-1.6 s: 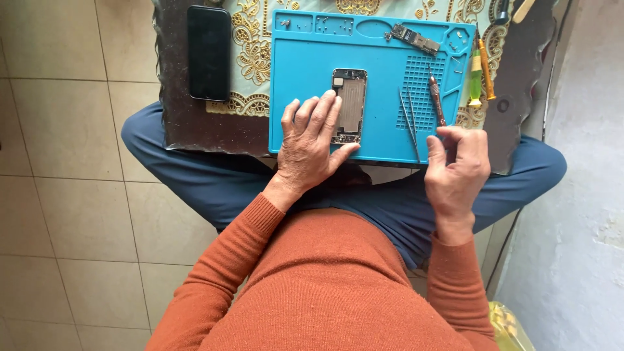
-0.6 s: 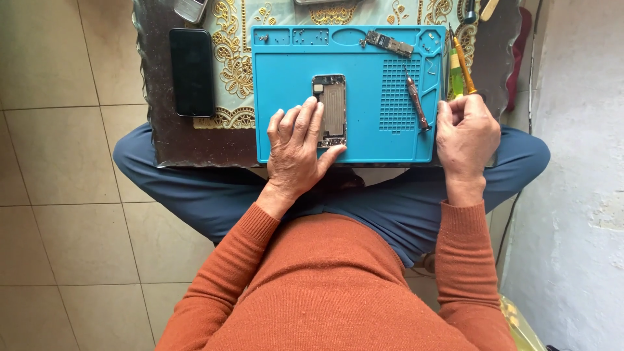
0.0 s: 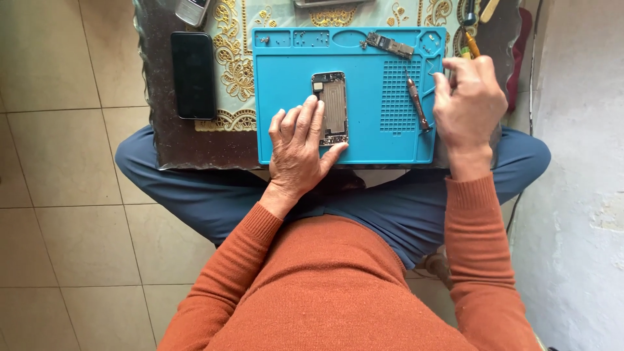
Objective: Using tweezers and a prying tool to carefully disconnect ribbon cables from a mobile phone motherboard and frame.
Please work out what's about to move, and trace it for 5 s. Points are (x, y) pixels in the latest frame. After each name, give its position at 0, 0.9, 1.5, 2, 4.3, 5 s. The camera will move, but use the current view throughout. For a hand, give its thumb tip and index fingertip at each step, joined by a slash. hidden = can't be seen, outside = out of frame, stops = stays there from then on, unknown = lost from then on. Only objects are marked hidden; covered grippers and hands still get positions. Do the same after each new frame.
metal tweezers: (452, 57) (434, 44) hidden hidden hidden hidden
right hand: (440, 75)/(446, 62) (442, 45)/(439, 45) (435, 47)/(434, 52) (440, 48)/(440, 49) unknown

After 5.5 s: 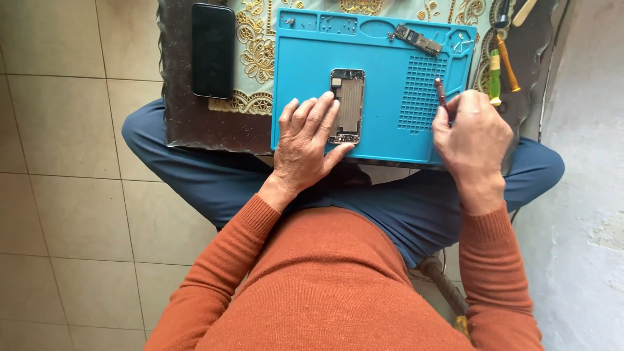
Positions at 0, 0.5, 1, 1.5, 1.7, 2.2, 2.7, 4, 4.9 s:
dark brown precision screwdriver: (443, 99) (387, 58) (362, 68) (352, 66) hidden hidden hidden (353, 63) (355, 65)
right hand: (440, 112)/(452, 108) (387, 60)/(389, 51) (361, 66)/(365, 66) (354, 61)/(365, 61) (347, 51)/(370, 57) (345, 61)/(357, 58) (343, 51)/(354, 41) (356, 57)/(355, 49) (362, 61)/(357, 52)

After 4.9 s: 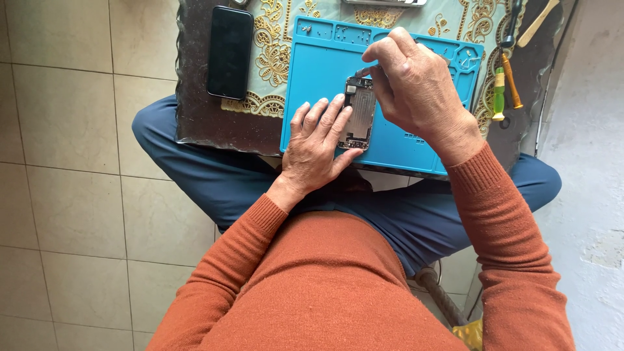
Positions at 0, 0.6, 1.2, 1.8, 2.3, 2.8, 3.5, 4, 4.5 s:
dark brown precision screwdriver: (371, 70) (374, 69) (368, 74) (367, 71) (365, 70) (368, 70) (423, 85) (444, 109) (418, 94)
right hand: (376, 68)/(372, 59) (379, 69)/(375, 64) (378, 73)/(377, 72) (365, 59)/(373, 61) (371, 62)/(367, 56) (372, 64)/(371, 57) (421, 91)/(422, 85) (419, 122)/(428, 119) (467, 114)/(476, 101)

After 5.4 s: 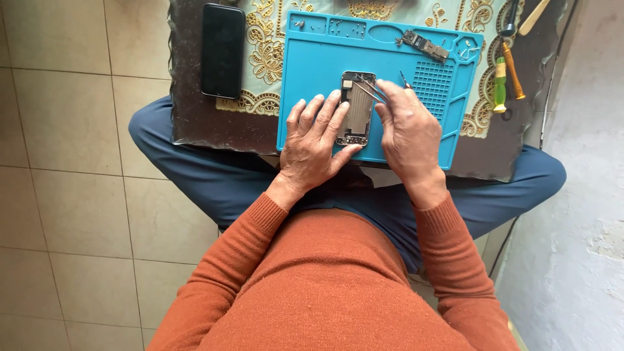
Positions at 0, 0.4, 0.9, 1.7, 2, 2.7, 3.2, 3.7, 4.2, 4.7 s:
metal tweezers: (374, 93) (367, 88) (364, 87) (365, 85) (380, 61) (393, 39) (441, 91) (433, 88) stops
dark brown precision screwdriver: (408, 86) (408, 86) (408, 86) (408, 86) (408, 86) (408, 86) (408, 86) (421, 105) stops
right hand: (376, 105)/(375, 86) (373, 96)/(371, 91) (372, 95)/(367, 89) (373, 93)/(369, 90) (390, 66)/(385, 66) (405, 46)/(403, 41) (436, 100)/(445, 92) (422, 106)/(435, 104) (424, 113)/(431, 113) (433, 93)/(435, 90)

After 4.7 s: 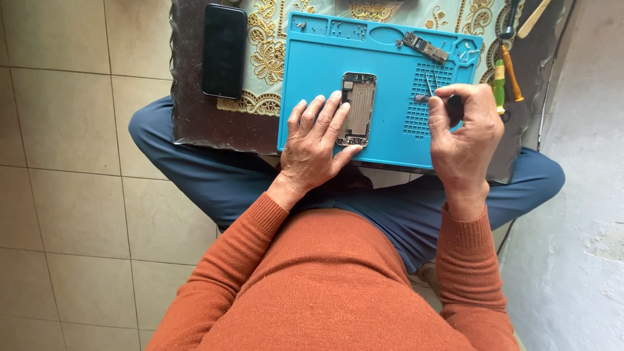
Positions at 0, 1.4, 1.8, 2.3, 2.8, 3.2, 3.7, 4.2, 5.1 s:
dark brown precision screwdriver: (429, 98) (392, 96) (389, 95) (381, 100) (381, 90) (382, 96) stops
right hand: (433, 94)/(436, 90) (399, 96)/(395, 93) (396, 99)/(391, 94) (386, 109)/(384, 105) (398, 95)/(388, 94) (394, 102)/(389, 95) stops

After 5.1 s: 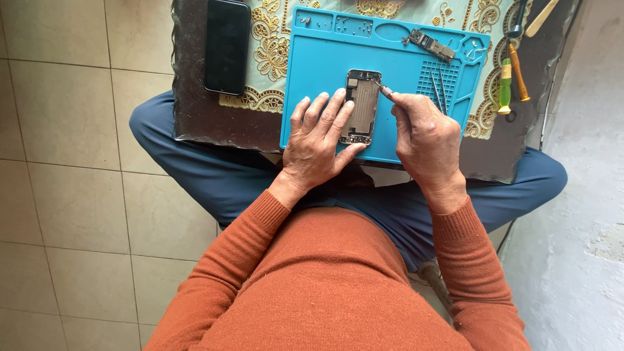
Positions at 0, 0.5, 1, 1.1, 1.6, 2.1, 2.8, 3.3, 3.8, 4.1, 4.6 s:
dark brown precision screwdriver: (394, 98) (393, 98) (392, 98) (392, 98) (391, 98) (383, 92) (382, 78) (386, 76) (382, 75) (390, 71) (390, 72)
right hand: (397, 105)/(392, 96) (396, 106)/(391, 99) (395, 107)/(391, 99) (395, 107)/(391, 99) (395, 107)/(390, 100) (381, 96)/(386, 98) (398, 72)/(394, 74) (390, 69)/(393, 60) (385, 64)/(396, 54) (396, 65)/(393, 51) (394, 67)/(389, 51)

